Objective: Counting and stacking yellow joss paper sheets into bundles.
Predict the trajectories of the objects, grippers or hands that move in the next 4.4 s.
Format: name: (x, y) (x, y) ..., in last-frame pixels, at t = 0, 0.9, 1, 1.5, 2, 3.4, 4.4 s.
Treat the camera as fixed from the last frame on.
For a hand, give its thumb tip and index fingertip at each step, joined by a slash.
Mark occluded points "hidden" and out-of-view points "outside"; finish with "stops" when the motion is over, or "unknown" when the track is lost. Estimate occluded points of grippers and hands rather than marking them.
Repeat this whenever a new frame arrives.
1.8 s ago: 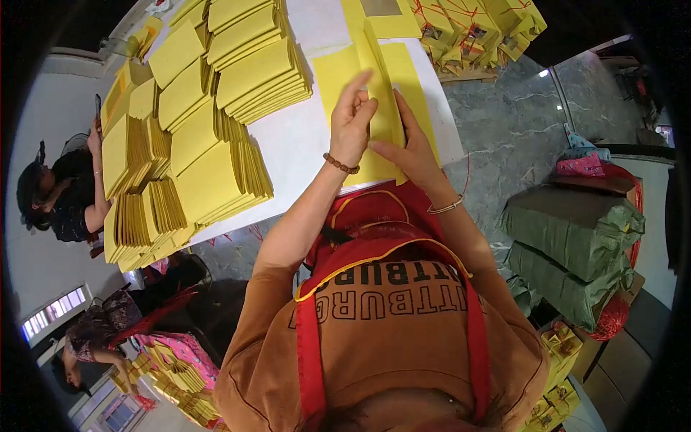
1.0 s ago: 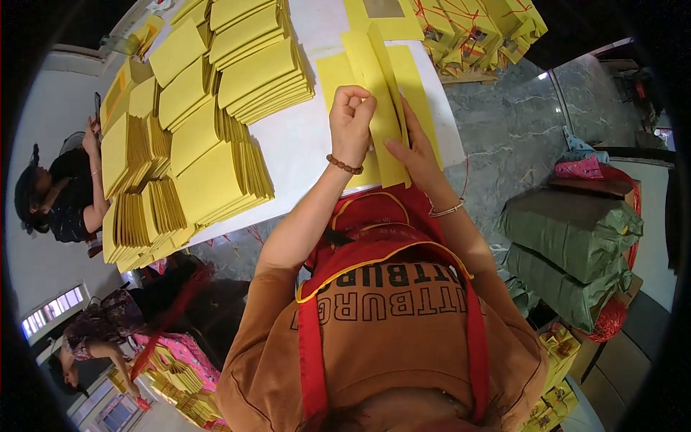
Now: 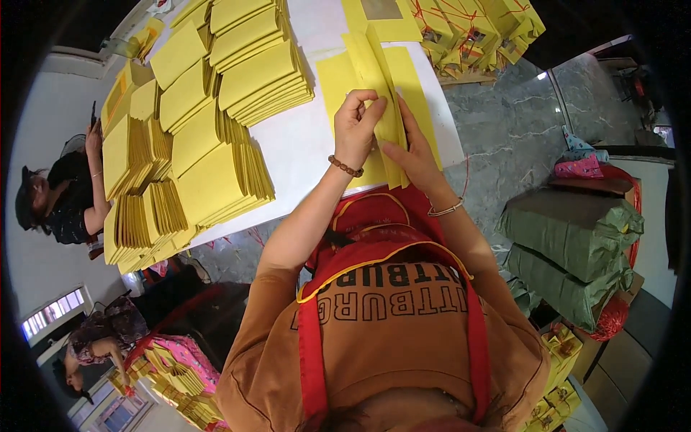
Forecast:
right hand: (378, 146)/(397, 98) (374, 149)/(397, 98) (376, 147)/(397, 98) (385, 138)/(398, 98) (382, 141)/(397, 98) (393, 132)/(400, 99) unknown

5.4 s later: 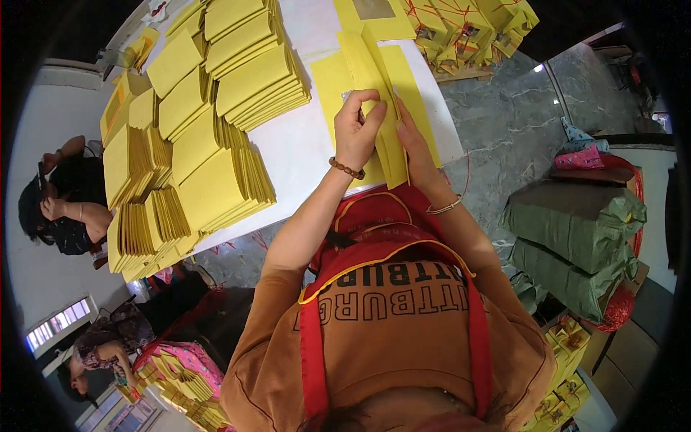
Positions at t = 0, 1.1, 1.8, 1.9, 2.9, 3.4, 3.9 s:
bundle of yellow joss paper sheets: (381, 100) (382, 100) (381, 106) (382, 105) (383, 120) (384, 147) (378, 123)
left hand: (383, 107)/(378, 95) (386, 104)/(381, 90) (374, 103)/(361, 85) (376, 102)/(359, 81) (330, 144)/(345, 120) (354, 176)/(357, 162) (347, 149)/(337, 128)
right hand: (397, 126)/(395, 97) (410, 123)/(396, 97) (413, 119)/(414, 93) (409, 118)/(407, 97) (427, 126)/(414, 107) (436, 169)/(423, 148) (421, 137)/(417, 127)

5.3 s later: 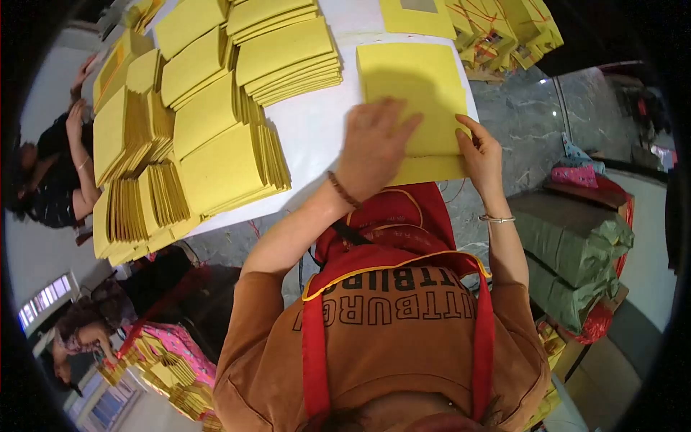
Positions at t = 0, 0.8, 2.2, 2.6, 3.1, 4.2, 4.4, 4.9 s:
bundle of yellow joss paper sheets: (416, 121) (416, 124) (417, 123) (422, 145) (429, 133) stops
left hand: (406, 142)/(417, 114) (413, 144)/(425, 113) (417, 138)/(427, 115) (388, 160)/(412, 134) (326, 68)/(323, 37) (303, 73)/(316, 54) (298, 70)/(317, 52) (300, 74)/(317, 63)
right hand: (460, 133)/(460, 118) (419, 148)/(431, 101) (491, 103)/(482, 80) (511, 134)/(493, 112) (467, 155)/(479, 120) (466, 151)/(472, 120) stops

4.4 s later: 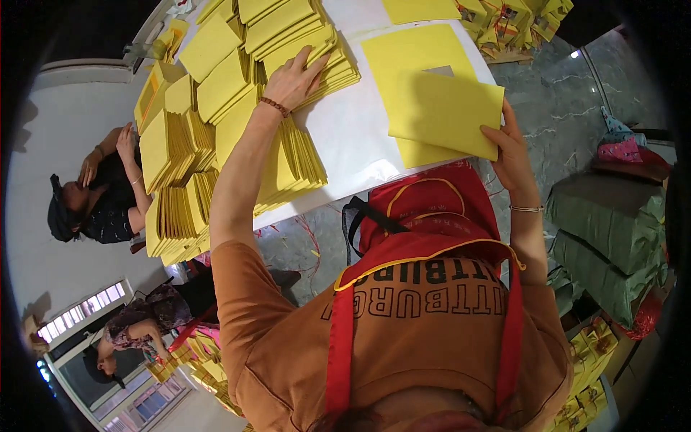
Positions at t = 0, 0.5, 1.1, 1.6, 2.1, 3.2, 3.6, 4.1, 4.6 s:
bundle of yellow joss paper sheets: (447, 114) (446, 114) (448, 113) (448, 112) (443, 110) (351, 106) (358, 113) (346, 121) (342, 117)
left hand: (317, 75)/(330, 56) (320, 78)/(333, 66) (327, 89)/(328, 68) (323, 87)/(328, 71) (328, 80)/(339, 52) (335, 139)/(334, 111) (335, 142)/(335, 115) (348, 140)/(348, 109) (348, 135)/(353, 111)
right hand: (486, 126)/(489, 95) (485, 126)/(489, 95) (487, 125)/(490, 94) (486, 125)/(490, 94) (488, 124)/(492, 86) (495, 94)/(483, 88) (491, 97)/(483, 92) (493, 88)/(477, 83) (486, 94)/(475, 85)

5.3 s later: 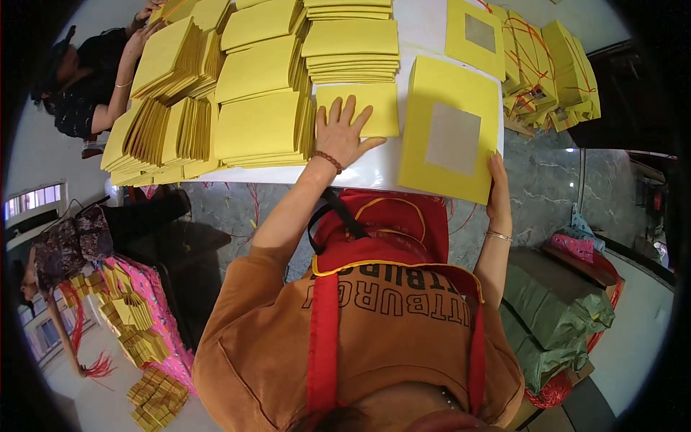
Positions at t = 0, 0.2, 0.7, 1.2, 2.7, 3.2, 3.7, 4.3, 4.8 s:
bundle of yellow joss paper sheets: (452, 131) (452, 131) (452, 131) (452, 131) (483, 144) (480, 133) (476, 134) (481, 135) (484, 136)
left hand: (370, 131)/(370, 110) (377, 131)/(367, 109) (383, 122)/(377, 105) (413, 134)/(401, 121) (467, 144)/(474, 139) (479, 132)/(473, 133) (474, 124)/(473, 130) (479, 129)/(480, 126) (480, 134)/(481, 127)
right hand: (491, 154)/(486, 142) (492, 155)/(486, 143) (489, 154)/(484, 141) (481, 151)/(478, 140) (482, 172)/(508, 151) (461, 173)/(491, 143) (499, 150)/(520, 129) (471, 149)/(488, 123) (476, 156)/(492, 124)

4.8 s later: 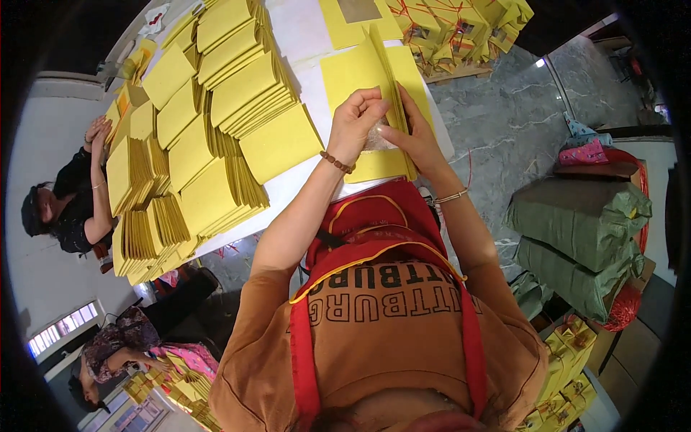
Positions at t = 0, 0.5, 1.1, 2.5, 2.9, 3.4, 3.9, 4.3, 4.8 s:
left hand: (383, 105)/(385, 96) (387, 106)/(387, 96) (392, 106)/(381, 86) (381, 106)/(376, 96) (384, 105)/(379, 88) (383, 106)/(377, 92) (383, 107)/(378, 89) (389, 110)/(381, 90) (374, 107)/(371, 90)
right hand: (379, 129)/(395, 87) (386, 129)/(396, 87) (382, 136)/(394, 88) (377, 137)/(395, 88) stops

